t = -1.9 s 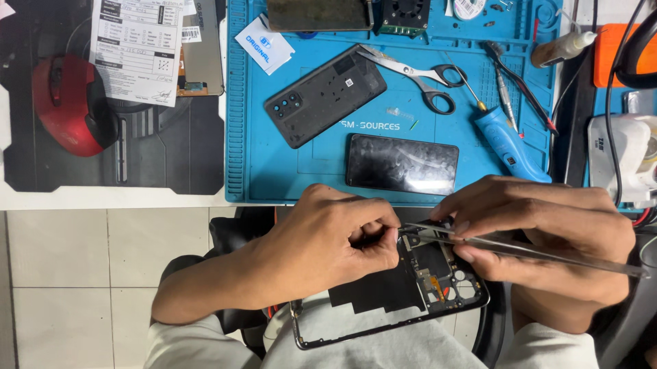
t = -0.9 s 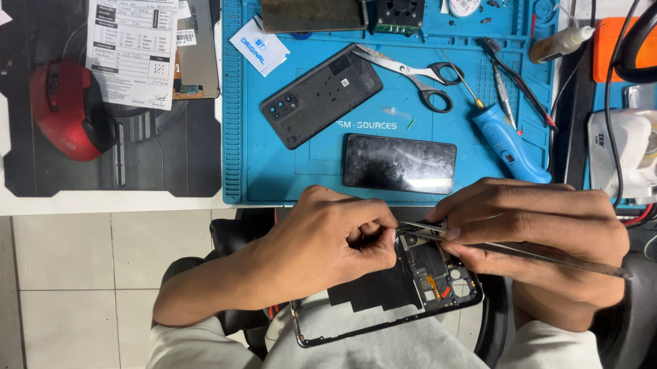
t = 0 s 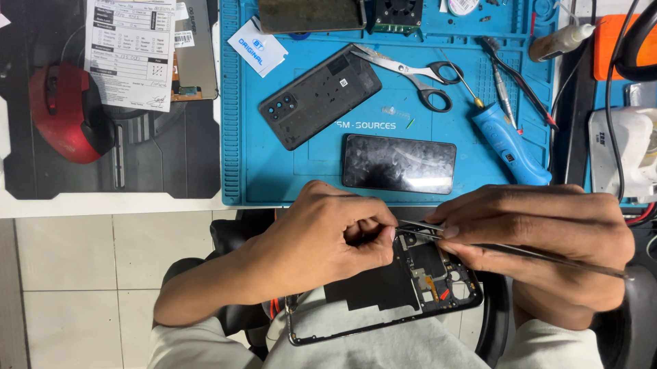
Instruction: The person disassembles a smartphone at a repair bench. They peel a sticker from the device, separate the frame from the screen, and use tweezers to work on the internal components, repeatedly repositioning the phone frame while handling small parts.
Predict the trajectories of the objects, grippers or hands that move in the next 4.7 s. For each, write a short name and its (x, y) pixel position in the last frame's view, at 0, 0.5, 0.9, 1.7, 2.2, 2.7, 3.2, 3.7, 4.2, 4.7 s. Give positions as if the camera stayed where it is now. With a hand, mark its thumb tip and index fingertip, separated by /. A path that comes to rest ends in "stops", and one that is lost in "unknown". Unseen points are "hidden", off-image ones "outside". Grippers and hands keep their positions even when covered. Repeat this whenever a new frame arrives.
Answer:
black phone mid-frame: (382, 283) (381, 282) (379, 282) (379, 284) (379, 283) (380, 284) (379, 284) (387, 276) (373, 254) (381, 263)
long metal tweezers: (513, 249) (511, 247) (510, 247) (509, 248) (507, 249) (514, 245) (517, 242) (512, 209) (514, 233) (502, 243)
left hand: (393, 242)/(384, 234) (390, 245)/(378, 235) (390, 245)/(375, 237) (390, 247)/(377, 238) (390, 246)/(376, 238) (390, 248)/(377, 239) (389, 241)/(381, 236) (383, 231)/(397, 219) (375, 231)/(392, 216) (375, 228)/(392, 223)
right hand: (458, 258)/(458, 224) (446, 252)/(453, 240) (444, 263)/(445, 245) (452, 268)/(452, 245) (452, 266)/(450, 236) (456, 261)/(452, 234) (451, 263)/(450, 245) (460, 223)/(460, 203) (441, 230)/(444, 207) (439, 250)/(446, 241)

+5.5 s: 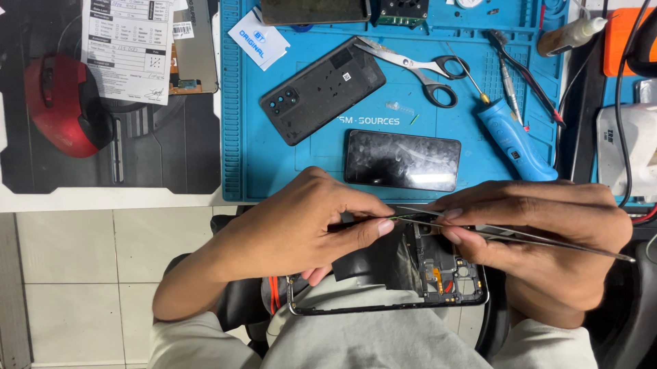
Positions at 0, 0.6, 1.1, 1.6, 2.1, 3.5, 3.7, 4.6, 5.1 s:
black phone mid-frame: (384, 259) (385, 257) (385, 259) (382, 262) (381, 264) (389, 262) (389, 260) (393, 255) (394, 250)
long metal tweezers: (513, 235) (514, 233) (511, 230) (512, 241) (512, 246) (525, 243) (523, 246) (528, 243) (528, 237)
left hand: (389, 230)/(388, 233) (389, 226)/(381, 235) (378, 236)/(384, 232) (377, 232)/(387, 235) (375, 236)/(385, 238) (395, 237)/(388, 224) (395, 234)/(386, 217) (398, 234)/(381, 213) (396, 229)/(379, 209)
right hand: (447, 233)/(459, 207) (445, 226)/(460, 206) (452, 231)/(457, 205) (445, 250)/(456, 238) (447, 252)/(458, 241) (458, 262)/(464, 248) (461, 262)/(464, 245) (453, 247)/(468, 244) (450, 240)/(465, 235)

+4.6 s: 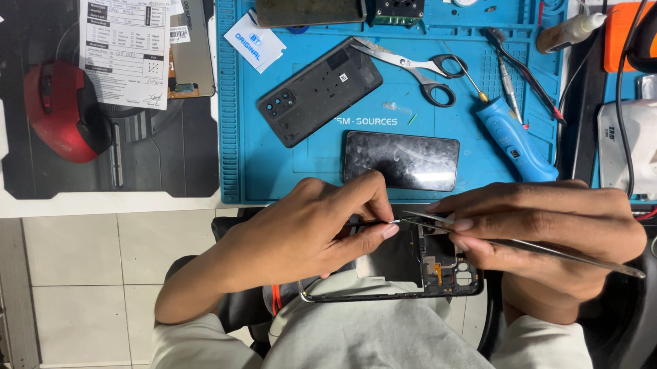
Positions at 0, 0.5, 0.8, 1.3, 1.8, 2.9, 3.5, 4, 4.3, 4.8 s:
black phone mid-frame: (389, 256) (390, 251) (389, 256) (393, 240) (388, 225) (394, 116) (399, 118) (399, 119) (401, 120) (395, 100)
long metal tweezers: (523, 244) (523, 238) (527, 229) (503, 196) (498, 233) (393, 191) (381, 185) (381, 183) stops
thin green adhesive strip: (399, 219) (401, 215) (401, 218) (408, 219) (400, 193) hidden hidden hidden hidden hidden
left hand: (394, 235)/(378, 214) (393, 229)/(376, 210) (391, 230)/(372, 215) (396, 229)/(379, 211) (392, 206)/(376, 186) (353, 144)/(352, 127) (347, 139)/(354, 123) (347, 133)/(348, 114) (347, 130)/(342, 107) (341, 126)/(332, 98)
right hand: (449, 248)/(463, 245) (446, 241)/(460, 236) (463, 228)/(470, 200) (434, 200)/(445, 172) (423, 210)/(444, 188) (367, 161)/(388, 164) (359, 156)/(378, 163) (357, 157)/(380, 165) (355, 153)/(380, 160) (358, 152)/(382, 154)

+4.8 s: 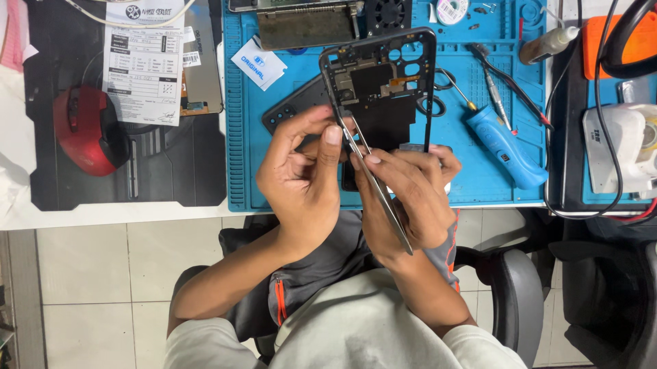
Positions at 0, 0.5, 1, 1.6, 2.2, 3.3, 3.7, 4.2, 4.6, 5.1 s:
black phone mid-frame: (383, 109) (383, 103) (384, 101) (378, 110) (325, 130) (382, 129) (387, 130) (400, 135) (389, 140) (386, 146)
long metal tweezers: (377, 182) (378, 178) (380, 173) (460, 230) (394, 162) (419, 166) (419, 168) (430, 169) (421, 171) (417, 181)
thin green adhesive strip: hidden hidden hidden (341, 106) hidden (357, 110) (359, 112) (370, 115) (367, 121) (366, 128)
left hand: (335, 134)/(326, 109) (339, 132)/(329, 108) (347, 131)/(335, 107) (345, 115)/(340, 90) (346, 120)/(339, 112) (360, 128)/(348, 94) (359, 132)/(349, 99) (373, 156)/(360, 106) (361, 127)/(357, 115) (360, 127)/(356, 117)
right hand: (352, 157)/(372, 158) (353, 150)/(374, 151) (355, 147)/(378, 145) (458, 199)/(496, 162) (359, 143)/(367, 127) (381, 134)/(388, 126) (375, 127)/(385, 107) (376, 130)/(385, 115) (374, 134)/(381, 116) (382, 153)/(387, 128)

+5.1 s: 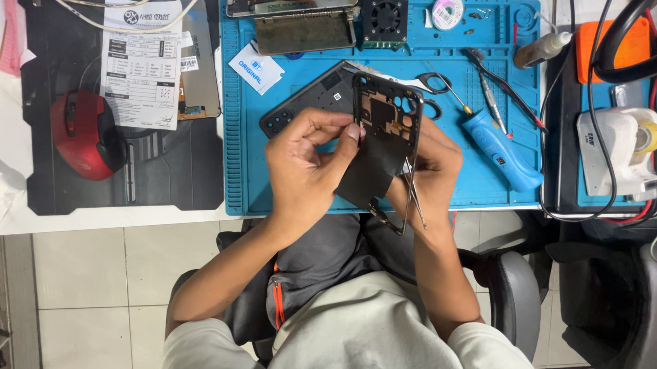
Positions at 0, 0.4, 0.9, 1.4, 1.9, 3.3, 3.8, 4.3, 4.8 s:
black phone mid-frame: (381, 150) (379, 160) (398, 157) (377, 167) (383, 170) (385, 173) (387, 175) (373, 179) (387, 176)
long metal tweezers: (412, 184) (423, 173) (437, 173) (414, 169) (418, 175) (418, 172) (420, 174) (407, 168) (422, 177)
thin green adhesive strip: (361, 132) (361, 137) (360, 143) (355, 148) (357, 149) (357, 151) (359, 150) (349, 151) (360, 152)
left hand: (355, 131)/(352, 122) (356, 137)/(353, 129) (353, 144)/(351, 135) (355, 154)/(343, 134) (353, 162)/(346, 136) (353, 162)/(344, 140) (355, 166)/(348, 145) (351, 163)/(339, 142) (353, 163)/(350, 143)
right hand: (377, 157)/(382, 133) (379, 155)/(383, 137) (366, 156)/(369, 140) (364, 157)/(370, 147) (368, 161)/(377, 151) (371, 161)/(377, 151) (367, 161)/(378, 155) (360, 164)/(371, 152) (366, 163)/(379, 155)

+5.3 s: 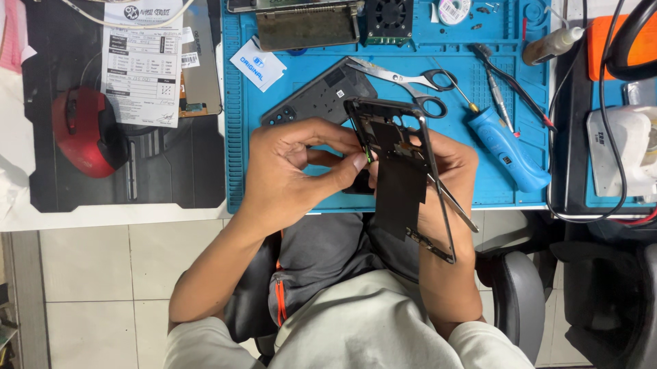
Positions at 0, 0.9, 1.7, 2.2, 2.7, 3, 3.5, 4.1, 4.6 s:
black phone mid-frame: (401, 177) (405, 181) (386, 190) (387, 188) (407, 167) (396, 169) (371, 151) (386, 162) (384, 157)
long metal tweezers: (438, 184) (443, 192) (423, 181) (422, 179) (444, 191) (441, 185) (569, 184) (424, 228) (429, 220)
thin green adhesive strip: (369, 155) (369, 159) (361, 162) (363, 161) (365, 168) (358, 171) (346, 157) (356, 172) (354, 168)
left hand: (359, 161)/(360, 146) (361, 165)/(361, 147) (357, 171)/(351, 151) (360, 173)/(350, 150) (357, 163)/(354, 149) (351, 161)/(342, 150) (342, 157)/(316, 148) (344, 174)/(317, 165) (341, 169)/(319, 154)
right hand: (380, 155)/(381, 144) (381, 164)/(382, 149) (371, 173)/(384, 166) (374, 168)/(384, 163) (371, 168)/(373, 149) (371, 172)/(367, 155) (553, 166)/(540, 130) (388, 192)/(397, 195) (380, 188)/(403, 187)

